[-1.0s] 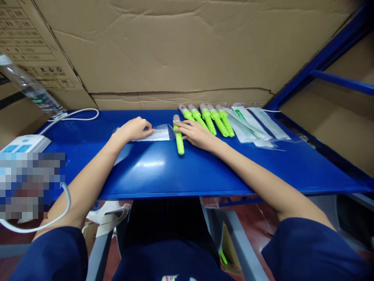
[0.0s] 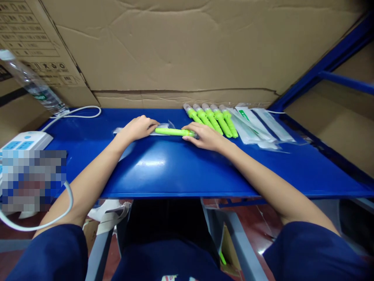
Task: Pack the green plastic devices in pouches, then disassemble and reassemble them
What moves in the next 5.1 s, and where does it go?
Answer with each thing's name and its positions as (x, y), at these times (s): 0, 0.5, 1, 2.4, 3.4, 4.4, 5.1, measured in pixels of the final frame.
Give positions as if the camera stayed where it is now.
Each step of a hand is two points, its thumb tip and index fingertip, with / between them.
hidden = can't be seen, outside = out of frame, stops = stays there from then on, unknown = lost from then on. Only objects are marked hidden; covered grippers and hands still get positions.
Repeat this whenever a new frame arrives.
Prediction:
green plastic device with clear cap: (176, 133) (173, 132) (178, 134) (175, 130) (165, 135) (156, 132) (159, 132)
clear pouch with white insert: (146, 130) (148, 132) (146, 133) (152, 134) (155, 137) (154, 135) (159, 133)
left hand: (155, 126)/(158, 125) (164, 135)/(168, 130) (162, 133)/(164, 129) (163, 139)/(168, 127) (165, 137)/(173, 129) (169, 143)/(178, 129) (172, 136)/(182, 126)
right hand: (184, 137)/(181, 132) (178, 139)/(183, 132) (188, 142)/(188, 134) (186, 133)/(187, 127) (184, 138)/(184, 135) (186, 135)/(185, 127) (187, 124)/(191, 125)

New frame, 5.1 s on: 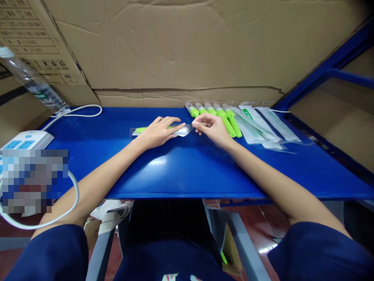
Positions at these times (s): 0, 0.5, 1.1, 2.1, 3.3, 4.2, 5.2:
green plastic device with clear cap: (161, 131) (162, 133) (162, 130) (167, 122) (173, 122) (174, 121) (178, 120)
clear pouch with white insert: (161, 132) (161, 134) (165, 134) (166, 125) (171, 125) (172, 124) (178, 124)
left hand: (175, 135)/(184, 125) (178, 140)/(186, 134) (172, 134)/(182, 134) (171, 134)/(174, 133) (175, 136)/(168, 136) (178, 133)/(170, 138) (181, 132)/(170, 123)
right hand: (191, 124)/(194, 125) (187, 130)/(188, 129) (196, 132)/(187, 129) (180, 140)/(180, 143) (176, 137)/(181, 133) (175, 137)/(180, 135) (178, 134)/(175, 135)

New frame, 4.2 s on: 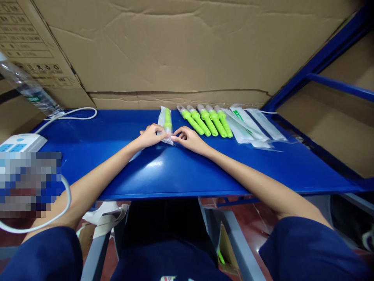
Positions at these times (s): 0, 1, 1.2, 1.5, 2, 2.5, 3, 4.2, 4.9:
green plastic device with clear cap: (168, 123) (171, 122) (171, 121) (178, 116) (179, 114) (177, 118) (178, 119) (173, 121) (161, 132)
clear pouch with white insert: (166, 126) (171, 126) (173, 125) (176, 120) (177, 119) (175, 121) (176, 122) (171, 124) (171, 128)
left hand: (172, 134)/(164, 140) (174, 134)/(164, 125) (176, 133)/(167, 126) (178, 134)/(174, 125) (177, 133)/(171, 124) (177, 132)/(168, 133) (177, 130)/(165, 133) (172, 128)/(164, 126) (154, 130)/(167, 119)
right hand: (168, 138)/(174, 137) (172, 135)/(169, 136) (171, 137)/(170, 133) (171, 136)/(169, 133) (171, 137)/(169, 133) (172, 136)/(169, 133) (172, 132)/(171, 140) (175, 125)/(170, 136) (175, 137)/(175, 134)

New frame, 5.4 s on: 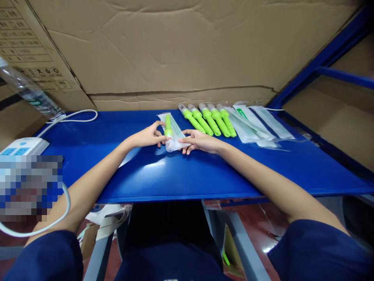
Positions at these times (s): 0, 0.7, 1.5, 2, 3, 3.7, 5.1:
green plastic device with clear cap: (169, 130) (174, 128) (170, 133) (154, 127) (148, 121) stops
clear pouch with white insert: (172, 132) (176, 131) (171, 136) (155, 128) (148, 125) (146, 122) (146, 122)
clear pouch with white insert: (248, 124) (248, 124) (248, 124) (248, 124) (248, 124) hidden (174, 120)
left hand: (169, 141)/(167, 128) (171, 145)/(178, 127) (167, 141)/(172, 127) (162, 133)/(159, 127) (150, 126)/(152, 122) (152, 123)/(155, 120) (157, 115)/(158, 114)
right hand: (175, 142)/(177, 138) (174, 141)/(179, 132) (187, 139)/(175, 127) (185, 133)/(182, 125) (208, 115)/(206, 111) unknown

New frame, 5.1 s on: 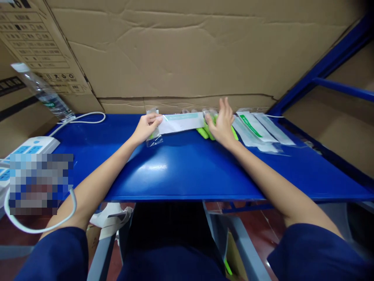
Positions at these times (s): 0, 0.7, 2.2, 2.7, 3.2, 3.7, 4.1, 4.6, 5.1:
clear pouch with white insert: (181, 123) (171, 127) (163, 127) (164, 133) (165, 132) (160, 132) (157, 131) (153, 131) (153, 132)
green plastic device with clear cap: (199, 129) (199, 129) (199, 129) (199, 129) (199, 129) (196, 121) (194, 126) (189, 130) (185, 137)
left hand: (163, 118)/(164, 118) (151, 113)/(154, 113) (178, 139)/(179, 120) (179, 140)/(178, 125) (170, 131)/(170, 132) unknown
right hand: (206, 117)/(216, 99) (198, 127)/(198, 122) (188, 131)/(188, 134) (186, 138)/(189, 136) (185, 134)/(188, 141) (196, 121)/(193, 128) (193, 130)/(190, 136) (195, 137)/(183, 135) (193, 136)/(183, 126)

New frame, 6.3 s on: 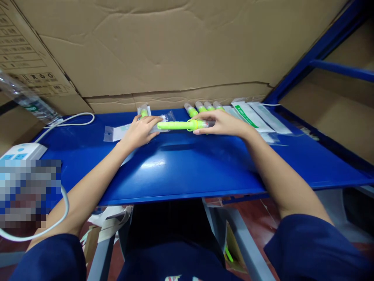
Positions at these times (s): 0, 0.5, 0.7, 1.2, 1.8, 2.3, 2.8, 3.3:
clear pouch with white insert: (139, 130) (147, 128) (148, 129) (149, 130) (147, 132) (150, 132) (148, 132) (152, 135)
green plastic device with clear cap: (183, 125) (176, 130) (175, 132) (171, 130) (170, 127) (165, 132) (160, 131) (162, 136)
left hand: (157, 131)/(162, 119) (164, 139)/(173, 127) (161, 138)/(172, 127) (160, 132)/(172, 127) (162, 132)/(172, 114) (166, 137)/(177, 118) (165, 134)/(174, 117) (167, 140)/(182, 124)
right hand: (194, 134)/(190, 124) (183, 137)/(183, 126) (183, 141)/(181, 128) (187, 135)/(187, 124) (182, 129)/(184, 125) (178, 132)/(179, 130) (181, 131)/(180, 125) (182, 141)/(174, 132)

